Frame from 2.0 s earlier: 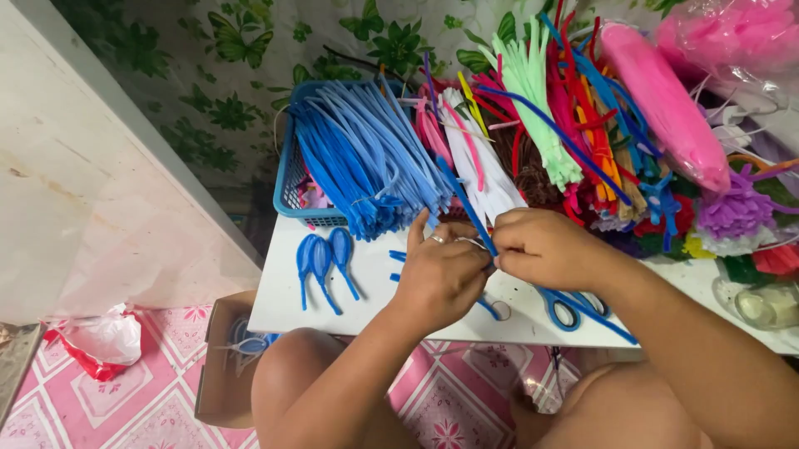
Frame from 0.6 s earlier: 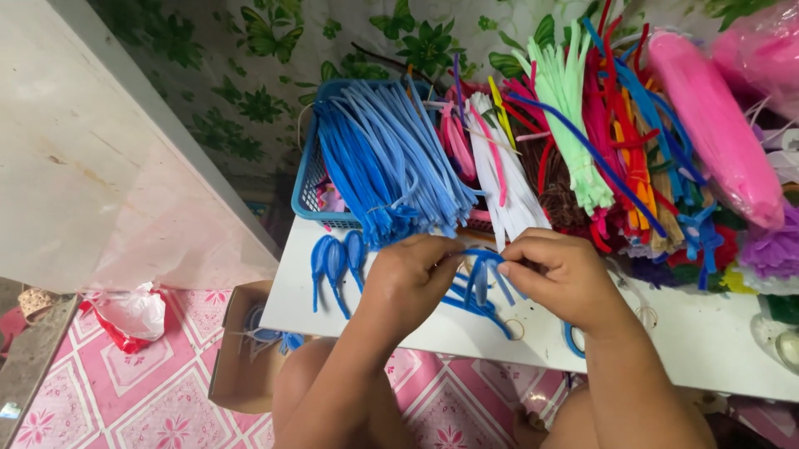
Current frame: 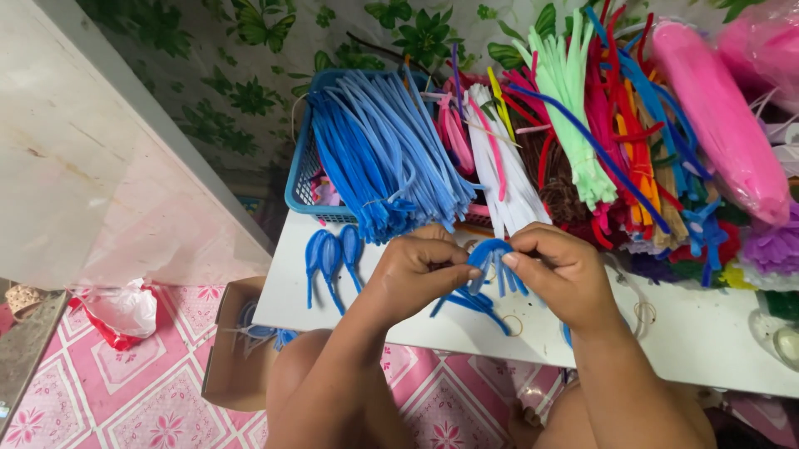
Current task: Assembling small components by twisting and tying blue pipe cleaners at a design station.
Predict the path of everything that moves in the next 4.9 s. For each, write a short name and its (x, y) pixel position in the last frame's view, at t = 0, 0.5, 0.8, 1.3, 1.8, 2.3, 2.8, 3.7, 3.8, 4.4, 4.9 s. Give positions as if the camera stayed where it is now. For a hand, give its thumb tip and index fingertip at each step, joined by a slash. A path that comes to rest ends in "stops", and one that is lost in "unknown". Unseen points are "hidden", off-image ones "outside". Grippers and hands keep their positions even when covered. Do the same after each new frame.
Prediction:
two-tone blue pipe cleaner petal: (491, 259) (500, 266) (503, 267) (485, 283) (483, 282) (495, 307) (507, 321) (479, 345) (476, 345) (469, 339) (473, 324)
left hand: (475, 274)/(470, 274) (489, 270)/(481, 276) (494, 272)/(487, 275) (498, 264)/(523, 247) (485, 246)/(506, 253) (473, 308)/(469, 310) (491, 319)/(481, 323) (528, 350)/(519, 357) (523, 349)/(512, 359) (506, 326)/(507, 329) (499, 304)/(510, 312)
right hand: (506, 256)/(503, 266) (486, 303)/(471, 285) (475, 301)/(462, 262) (469, 316)/(464, 340) (469, 313)/(468, 344) (510, 309)/(519, 318) (520, 315)/(531, 316) (521, 325)/(514, 314) (516, 323)/(514, 317) (507, 315)/(512, 312) (543, 295)/(534, 277)

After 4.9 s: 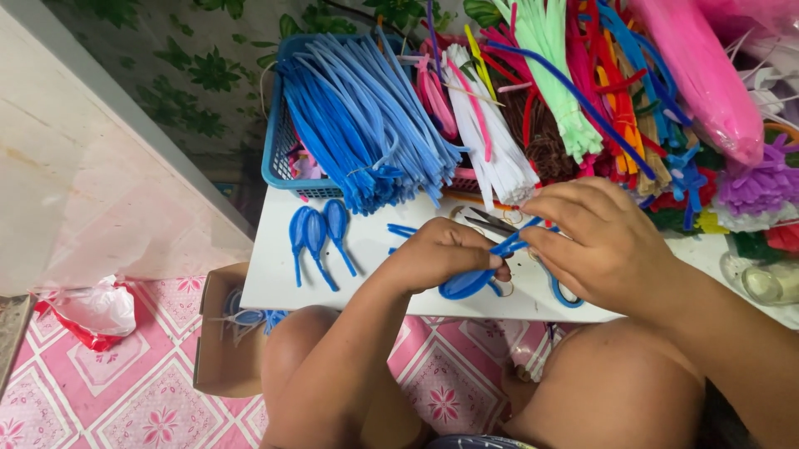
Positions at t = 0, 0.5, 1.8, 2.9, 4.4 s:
two-tone blue pipe cleaner petal: (467, 282) (513, 266) (519, 264) (484, 215) (501, 248)
left hand: (491, 260)/(502, 267) (505, 279)/(487, 291) (505, 270)/(497, 285) (472, 226)/(479, 156) (493, 247)/(481, 261)
right hand: (534, 246)/(525, 228) (508, 242)/(512, 235) (510, 251)/(518, 247) (523, 225)/(515, 225) (520, 224)/(503, 217)

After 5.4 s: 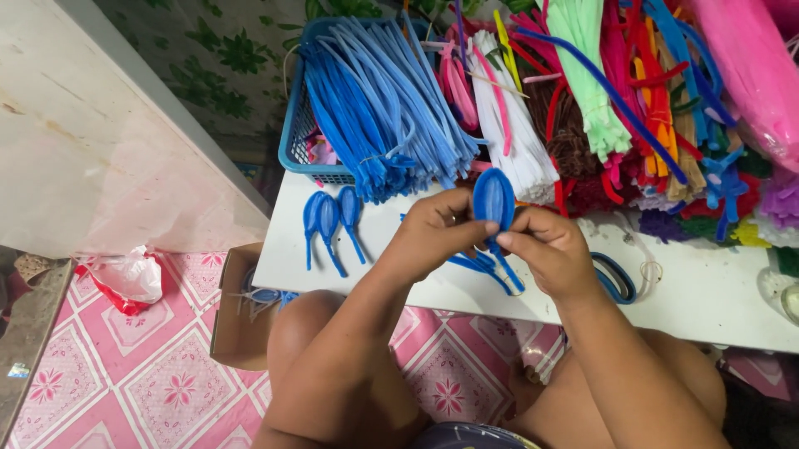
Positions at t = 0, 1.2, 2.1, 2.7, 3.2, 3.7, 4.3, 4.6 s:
two-tone blue pipe cleaner petal: (493, 202) (474, 189) (378, 207) (330, 215) stops
light blue pipe cleaner: hidden hidden hidden hidden (459, 160) (576, 256) (572, 127) (529, 77)
left hand: (495, 226)/(488, 224) (452, 193)/(458, 183) (353, 141)/(355, 130) (388, 139)/(394, 137) (411, 153)/(413, 150) (524, 241)/(534, 234) (426, 169)/(430, 146) (499, 196)/(489, 197)
right hand: (497, 236)/(506, 244) (504, 232)/(492, 230) (472, 215)/(469, 207) (457, 153)/(462, 154) (473, 171)/(473, 164) (639, 292)/(633, 283) (710, 239)/(714, 217) (550, 199)/(551, 193)

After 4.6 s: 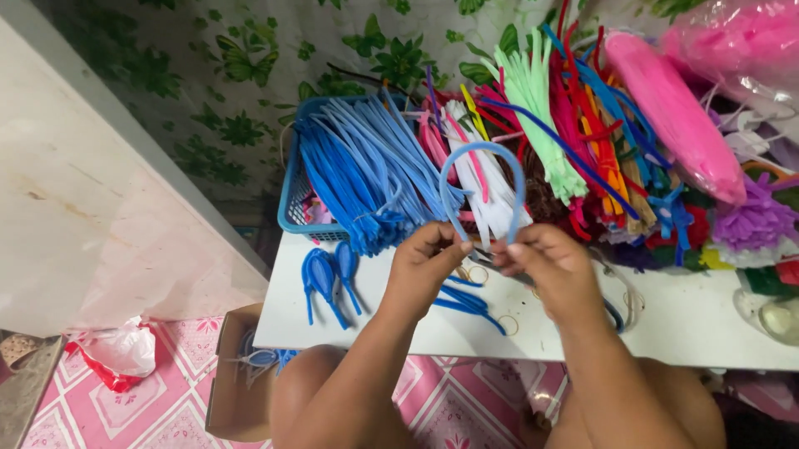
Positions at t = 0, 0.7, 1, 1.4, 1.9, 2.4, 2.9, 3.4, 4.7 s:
light blue pipe cleaner: (482, 147) (456, 174) (435, 173) (414, 222) (421, 263) (413, 234) (426, 248) (452, 260) (469, 265)
short dark blue pipe cleaner: (469, 301) (469, 301) (469, 301) (469, 301) (469, 301) (451, 296) (486, 238) (458, 257) (459, 246)
left hand: (468, 246)/(460, 248) (495, 265)/(488, 263) (488, 261)/(482, 260) (453, 268)/(454, 251) (371, 229)/(382, 220) (407, 224)/(411, 220) (420, 232)/(422, 230) (443, 243)/(442, 245) (463, 250)/(461, 254)
right hand: (513, 246)/(514, 241) (491, 279)/(491, 277) (499, 274)/(494, 286) (489, 287)/(486, 304) (478, 298)/(480, 314) (478, 299)/(486, 309) (510, 282)/(515, 278) (483, 292)/(486, 284) (473, 270)/(470, 272)

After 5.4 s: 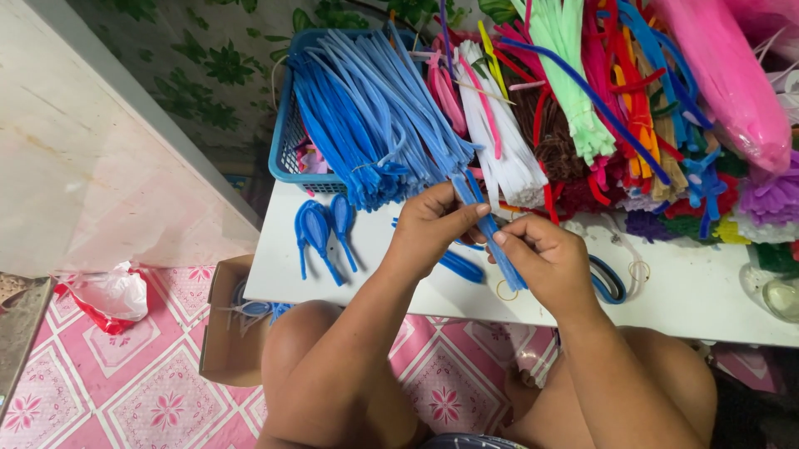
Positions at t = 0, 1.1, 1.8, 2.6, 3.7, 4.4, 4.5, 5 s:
light blue pipe cleaner: (488, 231) (503, 285) (508, 266) (492, 248) (497, 271) (380, 183) (387, 183) (529, 293)
short dark blue pipe cleaner: (492, 222) (501, 282) (522, 259) (490, 217) (475, 259) (350, 178) (357, 179) (471, 316)
long dark blue pipe cleaner: hidden hidden hidden hidden hidden (410, 175) (425, 184) (579, 268)
left hand: (483, 207)/(477, 213) (492, 275)/(492, 279) (490, 267)/(492, 271) (496, 221)/(494, 225) (510, 265)/(484, 287) (384, 192)/(384, 208) (394, 195)/(388, 210) (522, 302)/(531, 292)
right hand: (491, 237)/(489, 241) (516, 288)/(527, 294) (531, 273)/(529, 270) (506, 229)/(505, 249) (507, 256)/(507, 249) (418, 188)/(426, 183) (440, 196)/(451, 193) (635, 288)/(645, 279)

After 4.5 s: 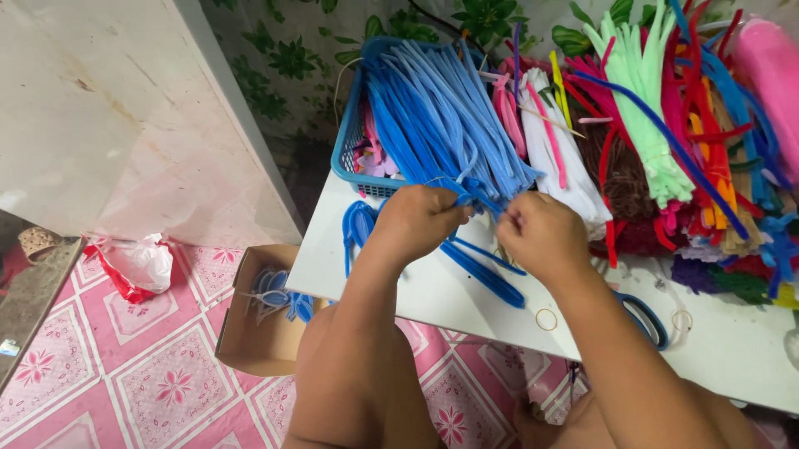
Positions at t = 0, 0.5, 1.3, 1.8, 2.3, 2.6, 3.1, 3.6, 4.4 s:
light blue pipe cleaner: (462, 200) (607, 329) (619, 317) (599, 288) (584, 273) (585, 275) (587, 283) (570, 268) (573, 273)
short dark blue pipe cleaner: (468, 193) (617, 331) (624, 309) (606, 282) (591, 267) (591, 269) (594, 279) (575, 265) (580, 272)
long dark blue pipe cleaner: (489, 206) (641, 313) (620, 360) (612, 315) (601, 299) (599, 300) (596, 291) (578, 289) (603, 350)
left hand: (467, 212)/(457, 225) (600, 338)/(609, 329) (626, 332)/(637, 339) (600, 304)/(623, 299) (588, 286)/(606, 279) (590, 287)/(607, 284) (584, 290)/(569, 308) (567, 279)/(556, 281) (563, 276)/(575, 262)
right hand: (503, 220)/(515, 219) (700, 343)/(714, 335) (702, 319)/(713, 301) (620, 344)/(629, 337) (609, 329)/(615, 328) (609, 330)/(616, 326) (607, 305)/(607, 302) (586, 314)/(591, 300) (790, 302)/(753, 285)

